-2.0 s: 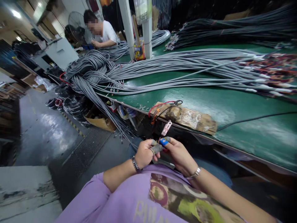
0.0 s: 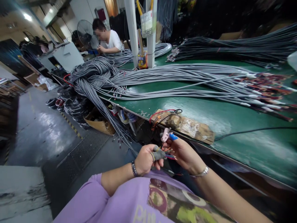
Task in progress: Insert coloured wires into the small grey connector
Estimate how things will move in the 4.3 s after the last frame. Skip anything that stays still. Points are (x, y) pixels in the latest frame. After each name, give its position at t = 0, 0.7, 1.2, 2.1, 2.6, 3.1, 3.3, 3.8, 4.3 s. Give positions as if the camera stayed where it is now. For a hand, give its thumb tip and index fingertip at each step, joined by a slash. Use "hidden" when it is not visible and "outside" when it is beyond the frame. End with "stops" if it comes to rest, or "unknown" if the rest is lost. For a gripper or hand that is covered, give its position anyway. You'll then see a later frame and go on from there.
grey cable end with coloured wires: (166, 152) (164, 147) (165, 147) (164, 146) (164, 146) (162, 152) (161, 151) (163, 149) (164, 146)
left hand: (166, 151)/(160, 156) (165, 146)/(161, 152) (165, 146)/(160, 153) (163, 145)/(161, 150) (164, 147)/(160, 152) (171, 159)/(163, 159) (169, 156)/(162, 159) (163, 149)/(160, 154) (166, 146)/(162, 151)
right hand: (170, 133)/(165, 137) (170, 130)/(166, 136) (171, 130)/(164, 134) (173, 132)/(165, 138) (175, 130)/(165, 135) (162, 151)/(163, 153) (161, 150)/(163, 153) (173, 135)/(167, 145) (170, 129)/(163, 136)

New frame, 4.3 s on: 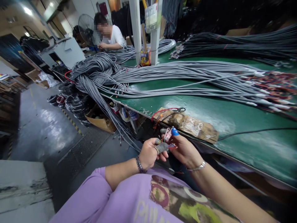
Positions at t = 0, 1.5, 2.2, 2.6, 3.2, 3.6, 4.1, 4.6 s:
grey cable end with coloured wires: (166, 144) (164, 142) (165, 144) (164, 148) (165, 151) (166, 145) (167, 145) (162, 146)
left hand: (168, 144)/(163, 149) (164, 141)/(161, 147) (166, 144)/(162, 150) (165, 148)/(161, 153) (167, 151)/(163, 155) (169, 144)/(165, 150) (170, 145)/(166, 151) (164, 146)/(160, 150)
right hand: (172, 127)/(165, 135) (172, 129)/(168, 134) (175, 128)/(167, 133) (172, 142)/(165, 145) (172, 137)/(171, 142) (173, 130)/(167, 138) (173, 126)/(166, 132) (169, 148)/(165, 149)

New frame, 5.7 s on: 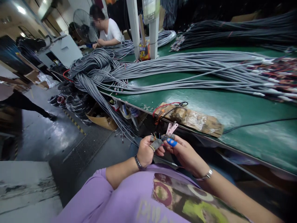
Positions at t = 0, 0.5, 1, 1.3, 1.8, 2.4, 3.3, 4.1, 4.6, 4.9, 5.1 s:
grey cable end with coloured wires: (161, 140) (161, 141) (160, 140) (160, 139) (163, 142) (168, 140) (166, 139) (165, 141) (163, 146) (162, 141) (163, 143)
left hand: (162, 140)/(160, 144) (162, 141)/(160, 146) (160, 139)/(157, 143) (160, 138)/(157, 143) (163, 141)/(160, 146) (171, 138)/(167, 144) (169, 138)/(166, 142) (167, 141)/(163, 145) (174, 154)/(166, 154) (165, 141)/(163, 145) (169, 145)/(166, 149)
right hand: (166, 140)/(165, 142) (164, 141)/(167, 145) (165, 142)/(166, 144) (170, 137)/(172, 146) (177, 132)/(169, 136) (176, 123)/(168, 131) (177, 124)/(168, 132) (177, 129)/(168, 134) (164, 145)/(166, 149) (169, 141)/(166, 140) (168, 141)/(168, 143)

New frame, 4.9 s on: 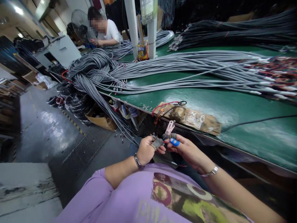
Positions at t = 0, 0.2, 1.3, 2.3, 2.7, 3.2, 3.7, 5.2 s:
left hand: (164, 140)/(162, 144) (168, 144)/(165, 148) (170, 149)/(166, 152) (164, 142)/(163, 145) (169, 138)/(168, 142) (170, 139)/(167, 143) (171, 139)/(166, 144) (165, 140)/(164, 145)
right hand: (168, 140)/(165, 139) (167, 140)/(167, 142) (166, 141)/(171, 148) (176, 130)/(171, 136) (173, 127)/(170, 135) (177, 123)/(168, 131) (178, 121)/(165, 125) (176, 131)/(168, 135)

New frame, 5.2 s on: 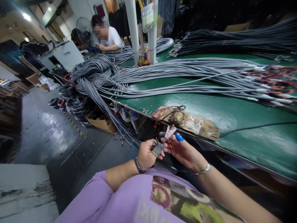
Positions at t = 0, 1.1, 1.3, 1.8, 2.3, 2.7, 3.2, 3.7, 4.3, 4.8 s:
left hand: (164, 145)/(164, 149) (162, 143)/(162, 149) (161, 143)/(161, 150) (164, 144)/(161, 149) (168, 153)/(163, 156) (166, 144)/(163, 151) (169, 141)/(166, 148) (164, 145)/(162, 150) (164, 145)/(161, 151) (171, 151)/(166, 155)
right hand: (175, 135)/(167, 139) (165, 142)/(168, 147) (166, 142)/(168, 148) (164, 142)/(165, 144) (164, 145)/(166, 149) (177, 128)/(169, 135) (174, 126)/(167, 132) (174, 142)/(169, 148) (169, 143)/(168, 145) (164, 143)/(167, 147)

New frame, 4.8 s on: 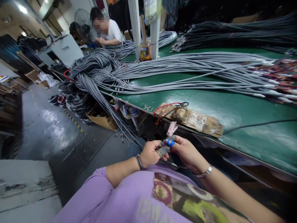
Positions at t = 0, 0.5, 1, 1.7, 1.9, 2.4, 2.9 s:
grey cable end with coloured wires: (164, 144) (163, 142) (162, 141) (165, 137) (165, 138) (161, 135) (165, 137)
left hand: (173, 148)/(167, 152) (167, 143)/(165, 149) (163, 140)/(162, 144) (170, 137)/(168, 141) (170, 139)/(167, 143) (164, 137)/(163, 138) (166, 141)/(165, 142)
right hand: (166, 140)/(168, 144) (167, 141)/(168, 143) (173, 135)/(171, 140) (178, 122)/(167, 128) (179, 122)/(169, 128) (175, 123)/(167, 128) (176, 121)/(170, 126)

